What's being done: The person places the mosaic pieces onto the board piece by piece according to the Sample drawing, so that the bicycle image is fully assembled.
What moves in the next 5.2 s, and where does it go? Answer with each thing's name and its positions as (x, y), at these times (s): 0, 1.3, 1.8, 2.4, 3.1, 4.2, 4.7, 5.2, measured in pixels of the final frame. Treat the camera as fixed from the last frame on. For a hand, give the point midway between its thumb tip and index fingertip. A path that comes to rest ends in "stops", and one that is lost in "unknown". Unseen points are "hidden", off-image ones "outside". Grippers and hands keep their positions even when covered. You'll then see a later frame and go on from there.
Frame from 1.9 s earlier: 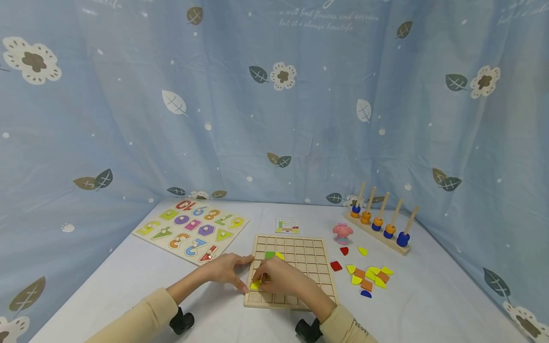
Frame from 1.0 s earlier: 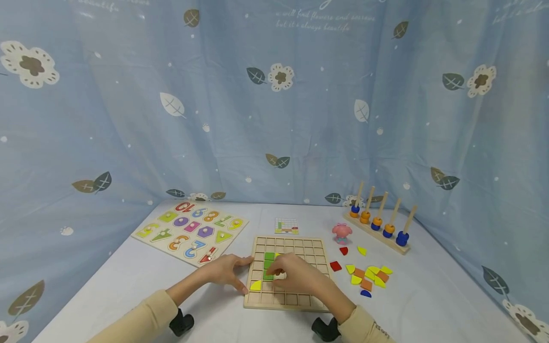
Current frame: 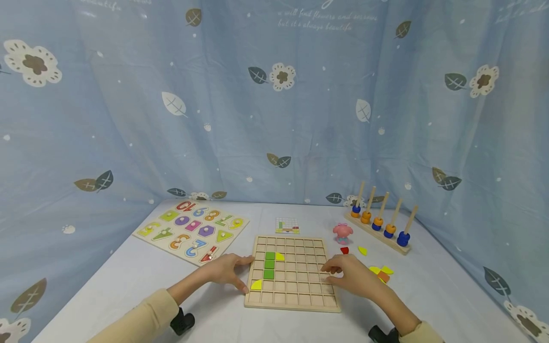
yellow quarter-circle mosaic piece: hidden (351, 269) (350, 269) (341, 268) (316, 271) (271, 281) (266, 283) (267, 285)
right hand: (322, 280) (348, 274) (346, 274) (338, 273) (312, 276) (265, 286) (259, 288) (261, 288)

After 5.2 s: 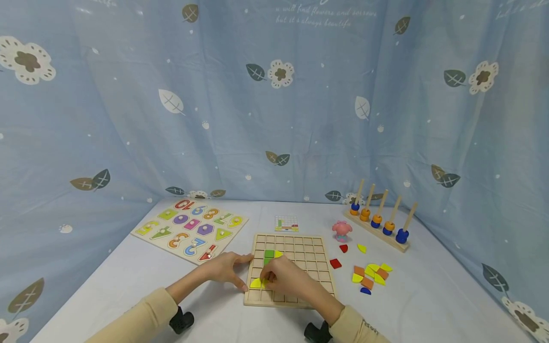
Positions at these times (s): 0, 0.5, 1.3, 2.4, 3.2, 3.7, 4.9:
yellow quarter-circle mosaic piece: (361, 249) (361, 249) (361, 249) (362, 248) (361, 251) (353, 248) (299, 265)
right hand: (260, 287) (266, 285) (307, 258) (353, 250) (359, 256) (351, 252) (295, 270)

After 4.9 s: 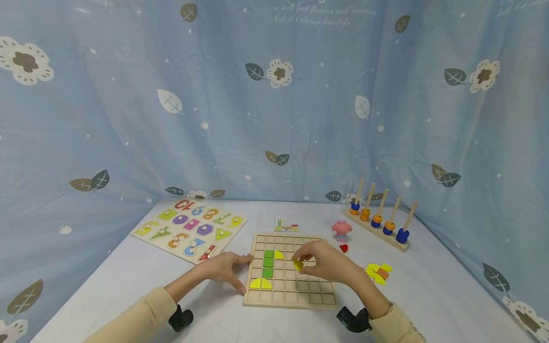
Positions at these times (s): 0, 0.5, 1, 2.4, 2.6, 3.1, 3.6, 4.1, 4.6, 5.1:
yellow quarter-circle mosaic piece: (298, 266) (272, 278) (257, 289) (255, 295) stops
right hand: (294, 270) (268, 284) (252, 295) (251, 299) (253, 298) (274, 292) (313, 286) (340, 289) (353, 285) (353, 287)

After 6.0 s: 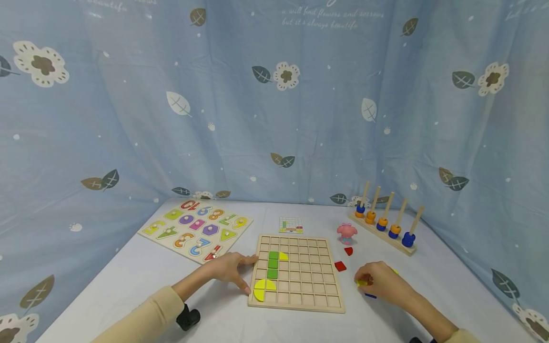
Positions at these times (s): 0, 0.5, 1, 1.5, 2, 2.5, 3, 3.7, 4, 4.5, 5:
yellow quarter-circle mosaic piece: (361, 283) (358, 282) (340, 283) (314, 284) (285, 288) (272, 292) stops
right hand: (357, 291) (355, 289) (335, 289) (309, 289) (280, 294) (265, 298) (262, 300) (264, 299) (270, 297) (301, 292) (333, 287)

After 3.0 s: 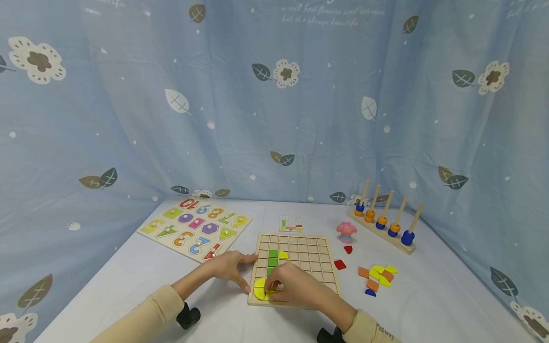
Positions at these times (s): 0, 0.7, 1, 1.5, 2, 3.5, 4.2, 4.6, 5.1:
orange square mosaic piece: (364, 272) (364, 272) (364, 272) (364, 272) hidden (364, 271) (341, 275) (320, 276) (300, 277)
right hand: (263, 299) (264, 298) (270, 296) (301, 291) (333, 285) (359, 280) (337, 282) (316, 284) (293, 283)

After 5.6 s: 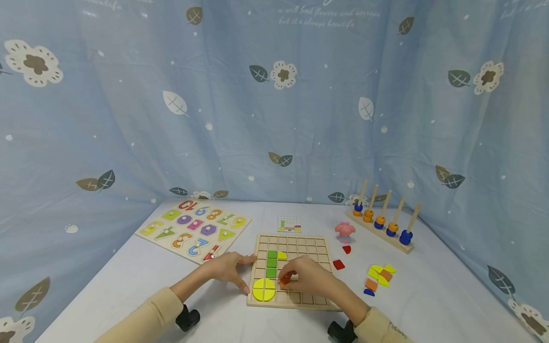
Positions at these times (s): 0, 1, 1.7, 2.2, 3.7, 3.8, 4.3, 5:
orange square mosaic piece: (371, 285) (371, 285) (371, 285) hidden (372, 282) (372, 283) (364, 282) (344, 279)
right hand: (278, 287) (277, 288) (305, 287) (337, 291) (369, 291) (368, 291) (361, 288) (341, 285)

